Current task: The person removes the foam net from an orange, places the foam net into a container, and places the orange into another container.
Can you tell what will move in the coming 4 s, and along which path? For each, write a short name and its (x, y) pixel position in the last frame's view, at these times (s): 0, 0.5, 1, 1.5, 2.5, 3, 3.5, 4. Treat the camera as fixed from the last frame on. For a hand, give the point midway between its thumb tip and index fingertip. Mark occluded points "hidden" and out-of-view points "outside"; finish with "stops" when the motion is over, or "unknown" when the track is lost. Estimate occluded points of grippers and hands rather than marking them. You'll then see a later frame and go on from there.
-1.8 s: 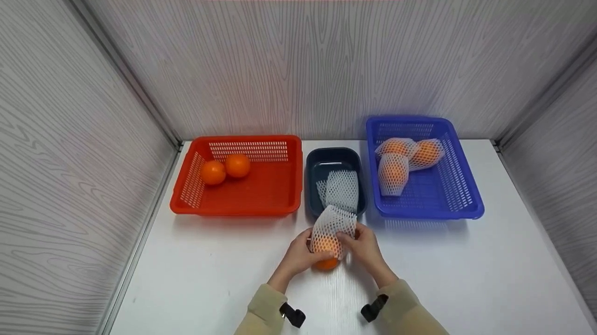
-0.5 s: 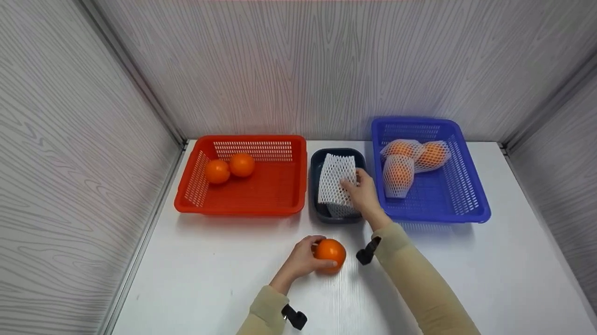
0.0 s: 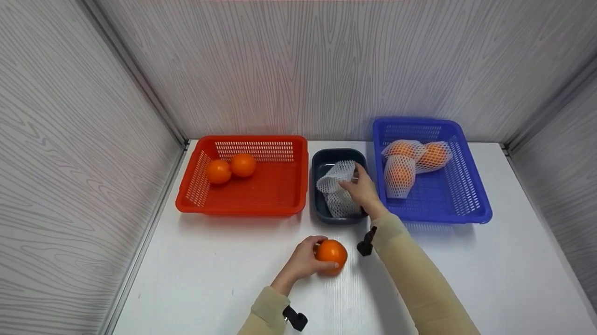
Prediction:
orange: (332, 256) (333, 257) (327, 250) (313, 236) (270, 194) (260, 182) (254, 170) (254, 171)
left hand: (329, 247) (332, 249) (327, 243) (311, 227) (267, 185) (258, 173) (253, 161) (250, 161)
right hand: (344, 167) (341, 173) (338, 178) (329, 185) (303, 201) stops

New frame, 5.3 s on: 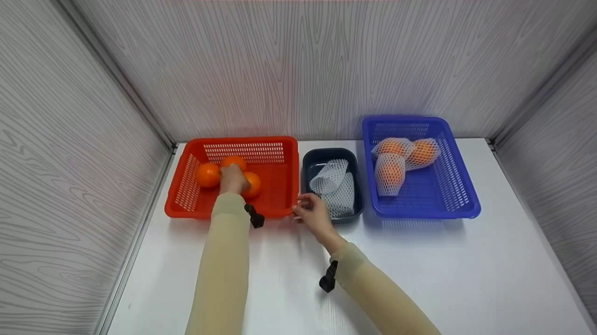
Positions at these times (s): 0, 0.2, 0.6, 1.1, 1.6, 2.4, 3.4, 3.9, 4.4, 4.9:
orange: (248, 184) (248, 184) (251, 181) (254, 179) (259, 178) (268, 176) stops
left hand: (240, 174) (240, 173) (248, 169) (248, 166) (255, 162) (287, 172) (322, 201) (343, 210) (360, 216) (368, 218)
right hand: (291, 199) (292, 200) (292, 199) (291, 199) (295, 197) (349, 171) (390, 155) (396, 152) (389, 155) (384, 161)

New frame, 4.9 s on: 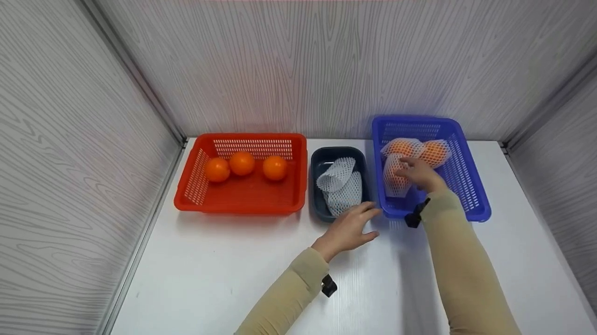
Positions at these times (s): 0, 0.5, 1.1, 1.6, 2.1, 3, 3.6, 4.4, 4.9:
orange: (397, 174) (397, 176) (397, 179) (398, 181) (399, 182) (396, 164) (377, 182) (350, 232) (342, 242)
white foam net: (396, 177) (396, 178) (396, 181) (397, 182) (398, 183) (395, 164) (376, 184) (349, 233) (342, 241)
left hand: (375, 217) (377, 218) (380, 211) (380, 201) (378, 196) (360, 191) (340, 191) (338, 222) (330, 231)
right hand: (393, 161) (394, 165) (393, 171) (394, 170) (395, 170) (393, 150) (375, 171) (348, 220) (339, 225)

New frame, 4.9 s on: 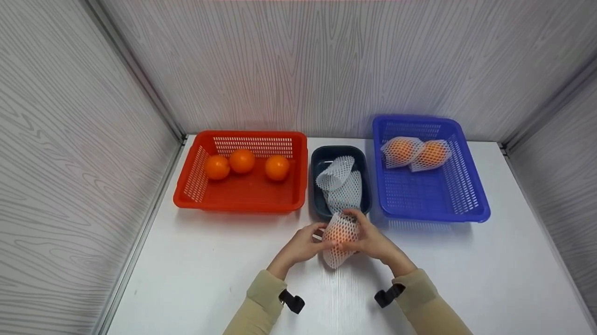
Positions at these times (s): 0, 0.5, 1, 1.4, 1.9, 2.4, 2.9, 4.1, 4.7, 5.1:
orange: (340, 240) (337, 248) (336, 251) (337, 252) (338, 253) (337, 250) (336, 251) (337, 251) stops

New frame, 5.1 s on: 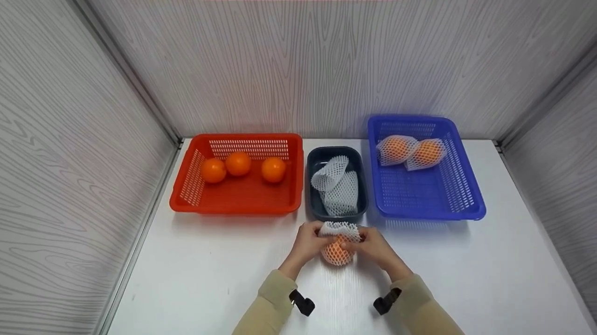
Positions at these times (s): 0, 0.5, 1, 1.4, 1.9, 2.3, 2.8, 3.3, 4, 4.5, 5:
white foam net: (339, 243) (336, 240) (335, 240) (335, 237) (336, 227) (336, 223) (339, 205) (339, 183) (333, 186) stops
left hand: (331, 231) (327, 234) (328, 232) (327, 227) (325, 229) (325, 226) (328, 237) (329, 241) stops
right hand: (338, 235) (337, 235) (336, 231) (337, 234) (337, 228) (336, 230) (338, 213) (336, 189) (335, 182) (324, 197) (327, 190)

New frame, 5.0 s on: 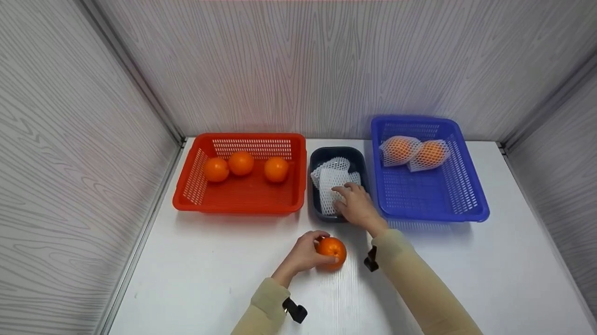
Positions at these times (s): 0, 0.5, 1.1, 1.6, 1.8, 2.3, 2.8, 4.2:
orange: (331, 253) (321, 241) (299, 217) (275, 197) (269, 192) (252, 179) (242, 175) (215, 194)
left hand: (330, 243) (320, 232) (297, 208) (272, 187) (266, 182) (249, 168) (239, 165) (212, 184)
right hand: (329, 190) (330, 187) (317, 193) (302, 200) (299, 202) (296, 199) stops

